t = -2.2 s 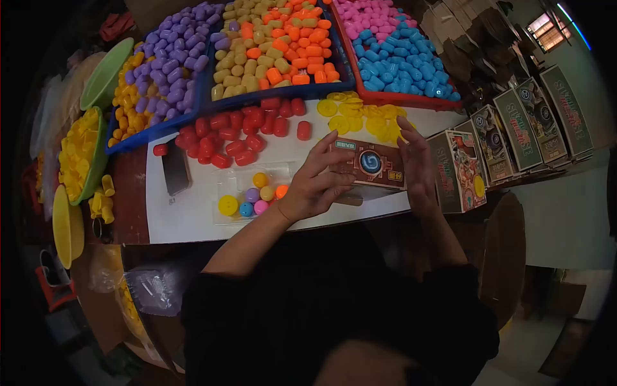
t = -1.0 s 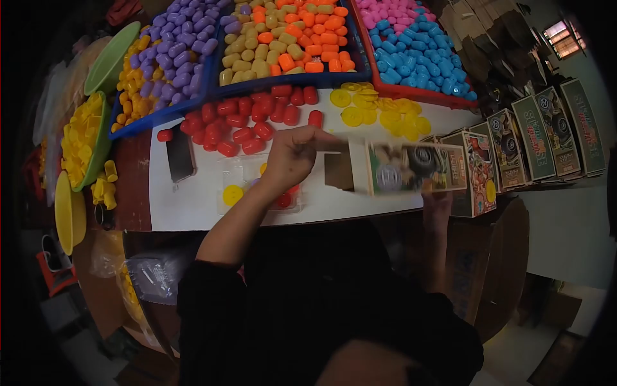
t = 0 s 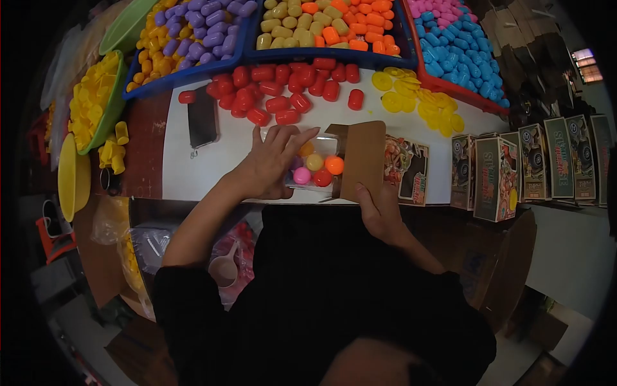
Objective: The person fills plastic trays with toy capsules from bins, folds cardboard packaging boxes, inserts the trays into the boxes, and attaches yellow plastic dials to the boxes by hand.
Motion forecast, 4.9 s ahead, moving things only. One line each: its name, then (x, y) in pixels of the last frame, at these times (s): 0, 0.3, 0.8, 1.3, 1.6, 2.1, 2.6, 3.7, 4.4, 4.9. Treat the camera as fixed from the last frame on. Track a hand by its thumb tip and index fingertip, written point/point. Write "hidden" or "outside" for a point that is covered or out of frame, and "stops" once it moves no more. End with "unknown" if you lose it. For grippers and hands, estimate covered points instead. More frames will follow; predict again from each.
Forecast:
printed cardboard toy box: (384, 166) (360, 160) (355, 159) (413, 166) (414, 184) (420, 168) (408, 163) (356, 164) (353, 164) (343, 165)
clear plastic tray with capsules: (304, 166) (292, 163) (285, 161) (287, 162) (284, 158) (284, 158) (285, 158) (291, 163) (296, 166) hidden
left hand: (282, 191)/(312, 128) (287, 203)/(307, 127) (273, 195)/(279, 118) (302, 182)/(319, 126) (396, 197)/(412, 184) (407, 194)/(420, 183) (325, 180)/(329, 159) (297, 188)/(291, 116) (293, 173)/(298, 172) (296, 149)/(304, 147)
right hand: (359, 184)/(356, 181) (321, 179)/(318, 172) (313, 179)/(312, 172) (408, 189)/(402, 186) (420, 216)/(411, 210) (417, 194)/(411, 188) (381, 182)/(381, 175) (315, 189)/(316, 168) (312, 189)/(311, 170) (351, 187)/(349, 160)

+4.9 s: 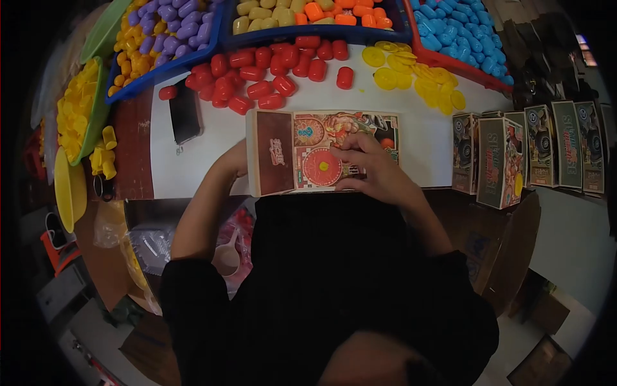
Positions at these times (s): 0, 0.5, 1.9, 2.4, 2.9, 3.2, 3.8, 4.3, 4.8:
printed cardboard toy box: (333, 152) (339, 145) (338, 140) (345, 142) (349, 144) (345, 145) (440, 117) (438, 120) (448, 124)
yellow plastic dial: hidden hidden (353, 135) (336, 157) (336, 160) (339, 160) hidden hidden hidden
left hand: (281, 137)/(291, 133) (310, 190)/(317, 150) (324, 178)/(328, 126) (327, 170)/(328, 122) (317, 161)/(319, 143) (275, 110)/(251, 79) (415, 86)/(399, 57) (413, 139)/(441, 92) (425, 137)/(459, 101)
right hand: (342, 176)/(338, 147) (387, 76)/(393, 69) (357, 151)/(362, 133) (344, 171)/(344, 152) (348, 162)/(349, 157) (364, 143)/(364, 121) (460, 147)/(471, 118) (436, 157)/(451, 113) (434, 173)/(483, 109)

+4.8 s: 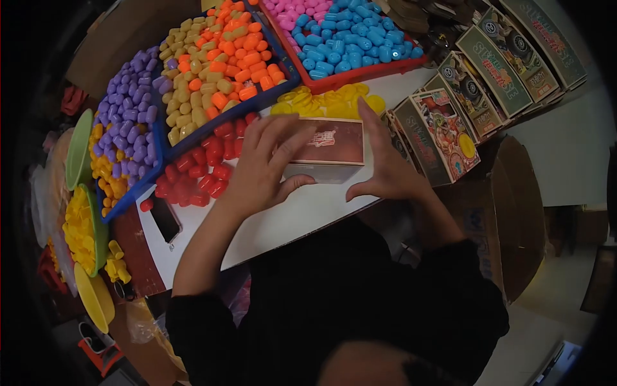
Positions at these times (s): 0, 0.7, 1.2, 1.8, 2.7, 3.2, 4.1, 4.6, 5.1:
printed cardboard toy box: (323, 149) (451, 102) (455, 116) stops
yellow plastic dial: hidden (455, 58) (449, 84) stops
clear plastic tray: hidden hidden hidden hidden (177, 332) (219, 244) (257, 220) (254, 222) (244, 223)
yellow plastic cup-shaped part: hidden hidden hidden hidden hidden hidden (115, 234) (196, 236) (234, 243)
clear bag of yellow parts: (149, 333) (149, 333) (149, 333) (157, 345) (155, 346) (152, 333) stops
left hand: (308, 172)/(311, 128) (159, 281)/(140, 283) (198, 343)/(189, 341) (183, 357)/(187, 361) (162, 380)/(169, 381) (125, 272)/(118, 271) (117, 231)/(112, 231) (185, 235)/(181, 223) (236, 253)/(234, 242)
right hand: (344, 192)/(355, 112) (463, 164)/(475, 156) (440, 156)/(452, 146) (316, 190)/(313, 188) (218, 326)/(203, 333) (244, 261)/(234, 261) (280, 241)/(268, 236) (272, 243)/(262, 236) (265, 245)/(257, 236)

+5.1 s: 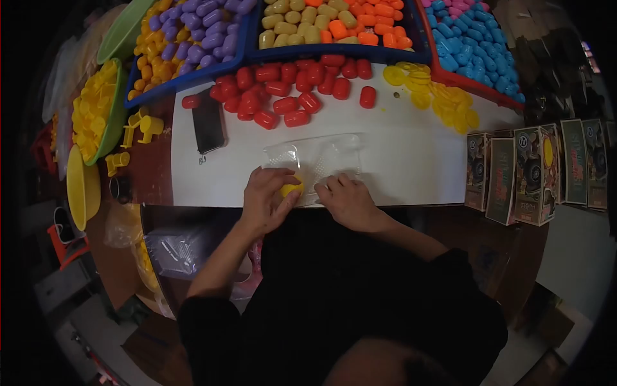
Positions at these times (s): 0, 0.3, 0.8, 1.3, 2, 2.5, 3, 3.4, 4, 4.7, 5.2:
clear plastic tray: (314, 169) (315, 165) (315, 161) stops
yellow plastic cup-shaped part: (292, 185) (292, 187) (292, 180) (290, 184) (292, 177) (293, 172) (287, 177) stops
red capsule: (367, 96) (369, 94) (425, 39) hidden hidden (347, 169) stops
pink capsule: hidden hidden hidden hidden (359, 89) (330, 171) stops
blue capsule: hidden hidden hidden hidden (347, 112) (312, 169) (308, 173) stops
purple capsule: hidden hidden hidden hidden hidden hidden hidden hidden (304, 131) (308, 153) (311, 165)
golden yellow capsule: hidden hidden hidden hidden hidden hidden hidden hidden hidden (327, 136) (319, 151)
tan capsule: hidden hidden hidden hidden hidden hidden hidden (334, 2) (365, 53) (330, 161) (330, 161)
orange capsule: hidden hidden hidden hidden hidden hidden hidden hidden (398, 54) (361, 158) (349, 169)
left hand: (295, 199)/(302, 187) (285, 188)/(284, 184) (284, 177)/(284, 172) (285, 175)/(282, 173) (284, 173)/(282, 167) (278, 164)/(266, 143) (179, 54)/(169, 46) (177, 52)/(163, 48) (298, 139)/(298, 110) (334, 148)/(331, 127) outside
right hand: (325, 201)/(322, 188) (374, 111)/(368, 97) (416, 42)/(425, 30) (421, 3)/outside (359, 117)/(341, 99) (338, 195)/(315, 158) (382, 63)/(374, 36) (329, 4)/outside (372, 58)/(375, 38) (362, 160)/(367, 151) (381, 115)/(378, 89)

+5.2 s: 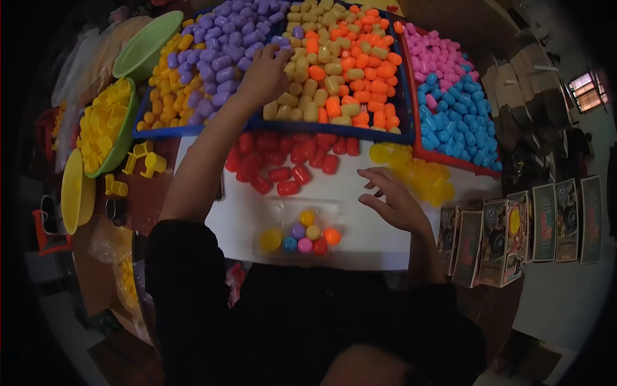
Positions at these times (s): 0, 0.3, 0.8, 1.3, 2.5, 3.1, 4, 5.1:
left hand: (286, 69)/(292, 52) (286, 59)/(293, 43) (251, 83)/(251, 67) (279, 43)/(280, 28) (218, 64)/(214, 53) (317, 22)/(316, 16) (324, 13)/(315, 17) (341, 67)/(338, 53)
right hand: (360, 200)/(360, 174) (324, 54)/(325, 42) (277, 49)/(279, 36) (351, 84)/(350, 80) (373, 53)/(372, 48) (326, 21)/(337, 19) (360, 22)/(368, 18) (374, 103)/(374, 93)

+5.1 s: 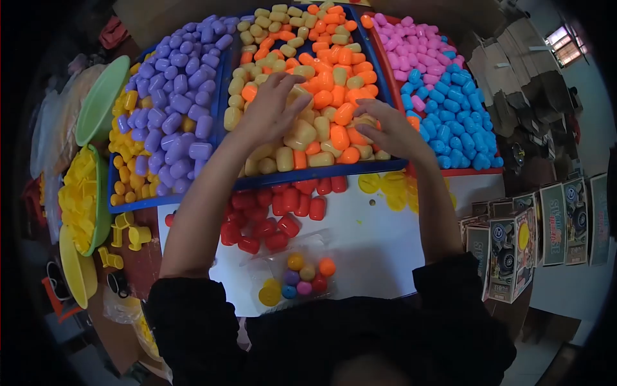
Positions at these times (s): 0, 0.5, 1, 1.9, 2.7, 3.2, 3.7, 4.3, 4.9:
stack of flat cardboard boxes: hidden (570, 83) (552, 64) hidden (201, 97) outside (249, 30) (264, 51) (264, 51)
flat purple printed box: hidden hidden hidden hidden (232, 4) outside (241, 12) outside (454, 214)
left hand: (307, 99)/(300, 79) (285, 114)/(266, 83) (207, 195)/(193, 178) (200, 146)/(204, 134) (171, 78)/(201, 28) outside (222, 32)/(223, 32) (232, 33)/(207, 25) (391, 275)/(414, 236)
right hand: (355, 133)/(352, 119) (545, 70)/(531, 75) (567, 91)/(553, 92) unknown

